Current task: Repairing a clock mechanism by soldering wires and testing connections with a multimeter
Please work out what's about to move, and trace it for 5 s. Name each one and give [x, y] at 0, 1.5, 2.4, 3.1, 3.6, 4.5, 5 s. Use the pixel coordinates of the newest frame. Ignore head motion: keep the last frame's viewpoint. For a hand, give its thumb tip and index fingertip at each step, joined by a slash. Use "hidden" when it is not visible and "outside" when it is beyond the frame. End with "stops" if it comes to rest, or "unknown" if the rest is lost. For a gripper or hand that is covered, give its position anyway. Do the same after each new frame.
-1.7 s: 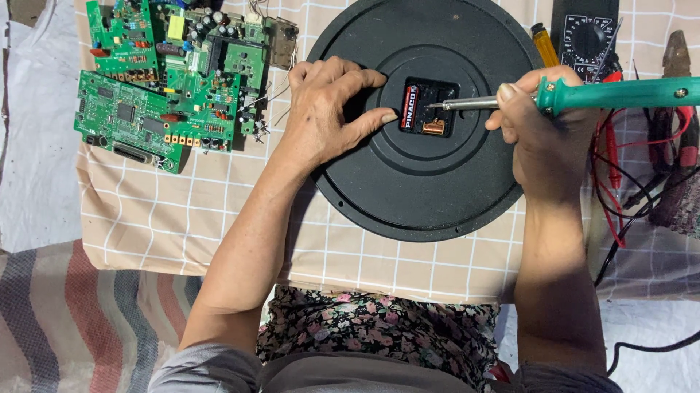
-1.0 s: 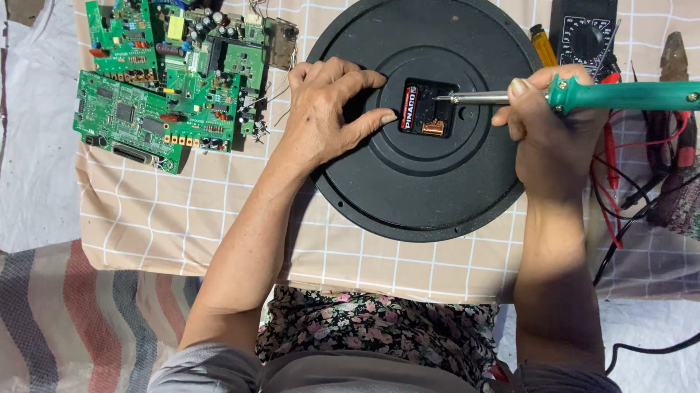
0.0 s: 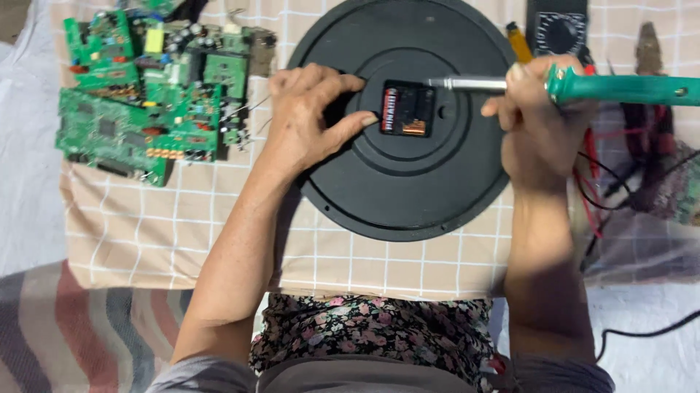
green soldering iron: [585, 87] [662, 94] [626, 73] stops
orange and black screwdriver: hidden [541, 116] [550, 122] [561, 93] [531, 62] outside [489, 60]
left hand: [375, 119]/[361, 85] [369, 117]/[359, 84] [368, 117]/[358, 83] [369, 115]/[358, 85] [343, 95]/[328, 69] [328, 78]/[316, 63] [330, 77]/[318, 62]
right hand: [518, 70]/[528, 87] outside/[648, 50] [543, 105]/[564, 97] [562, 65]/[567, 52] [527, 72]/[533, 65] outside [457, 74]/[466, 18]

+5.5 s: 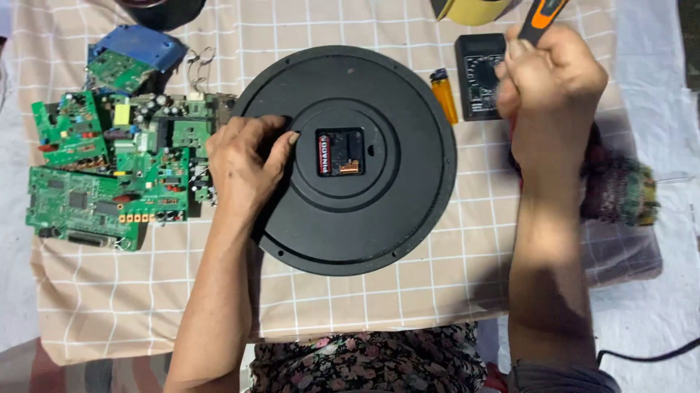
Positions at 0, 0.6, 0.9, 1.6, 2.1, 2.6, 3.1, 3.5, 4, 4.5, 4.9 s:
green soldering iron: [544, 105] [544, 105] [544, 105] [544, 105] [544, 105] [544, 105] [549, 94] [562, 98] [605, 99] [553, 168] [553, 168]
orange and black screwdriver: [536, 24] [456, 100] [450, 115] stops
red and black test leads: [530, 164] [530, 164] [530, 164] [530, 164] [532, 162] [530, 158] [538, 165] [538, 165] [538, 165] [534, 165] [591, 152]
right hand: [513, 47]/[511, 60] [444, 113]/[459, 101] [585, 94]/[573, 83] [572, 105]/[560, 121] [579, 106]/[581, 108] [575, 102]/[572, 109] [509, 121]/[515, 122] [536, 120]/[536, 125] [567, 122]/[569, 105] [518, 128]/[515, 129] [619, 88]/[603, 106]

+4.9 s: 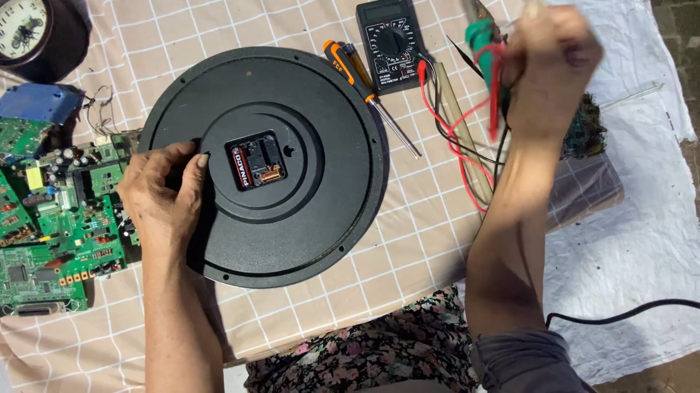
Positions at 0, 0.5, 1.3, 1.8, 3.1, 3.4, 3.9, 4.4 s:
red and black test leads: [490, 104] [456, 112] [423, 120] [251, 220] [243, 263] [246, 263] [247, 267] [422, 169]
left hand: [202, 158]/[190, 148] [203, 157]/[191, 147] [174, 154]/[162, 145] [218, 213]/[217, 151] [250, 279]/[255, 249] [267, 281]/[272, 249] [280, 294]/[287, 257] [275, 223]/[272, 207]
right hand: [518, 24]/[509, 47] [445, 76]/[456, 65] [448, 61]/[452, 63] [249, 254]/[238, 264] [348, 245]/[367, 192] [293, 264]/[290, 237] [273, 271]/[271, 218] [494, 102]/[492, 122]

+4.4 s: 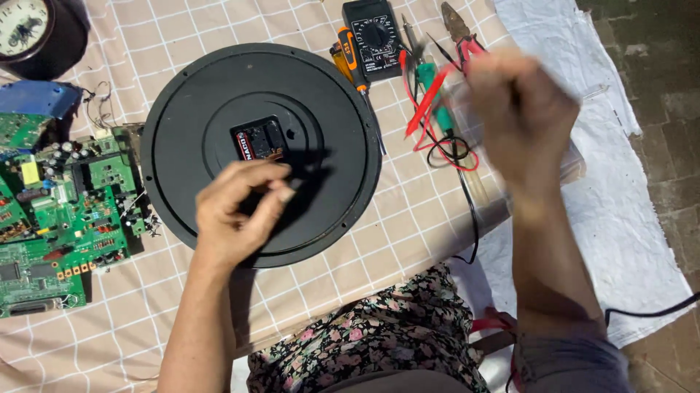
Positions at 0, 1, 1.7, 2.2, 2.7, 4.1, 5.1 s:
red and black test leads: [432, 100] [433, 85] stops
orange lighter: [341, 63] [341, 63] [372, 76] [378, 37] [365, 75] [373, 76] [335, 65]
left hand: [289, 189]/[285, 174] [210, 144]/[208, 136] [197, 142]/[195, 135] [195, 140]/[193, 132] [92, 143]/[91, 137] [136, 193]/[130, 187] [212, 106]/[209, 95]
right hand: [477, 69]/[476, 87] [354, 53]/[338, 46] [350, 74]/[361, 53] [375, 10]/outside [350, 74]/[352, 52] [355, 77]/[358, 58] [303, 60]/[303, 50]

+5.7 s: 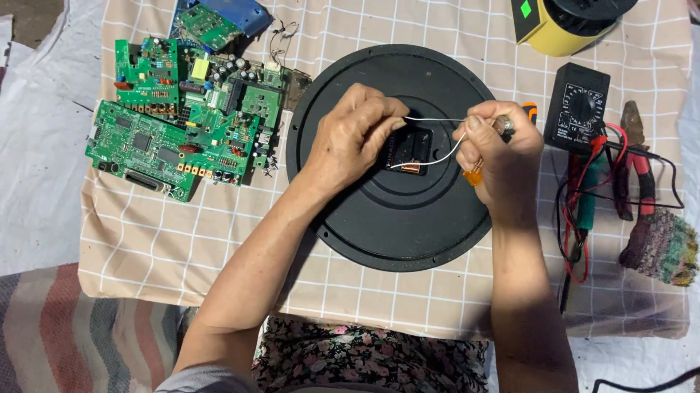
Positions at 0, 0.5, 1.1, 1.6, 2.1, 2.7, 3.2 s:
orange lighter: [488, 151] [503, 148] [513, 146] [506, 147] stops
thin white wire: [459, 126] [476, 119] [490, 118] [485, 116] [490, 118] [490, 119] [483, 118]
left hand: [403, 119]/[407, 112] [392, 106]/[392, 104] [425, 142]/[416, 119] [420, 138]/[421, 125] [422, 141]/[424, 131] [430, 149]/[430, 136] [422, 152]/[428, 135]
right hand: [472, 117]/[474, 110] [483, 111]/[491, 103] [502, 103]/[508, 99] [498, 103]/[505, 99] [505, 106]/[510, 99] [505, 110]/[507, 99] [505, 113]/[507, 103]

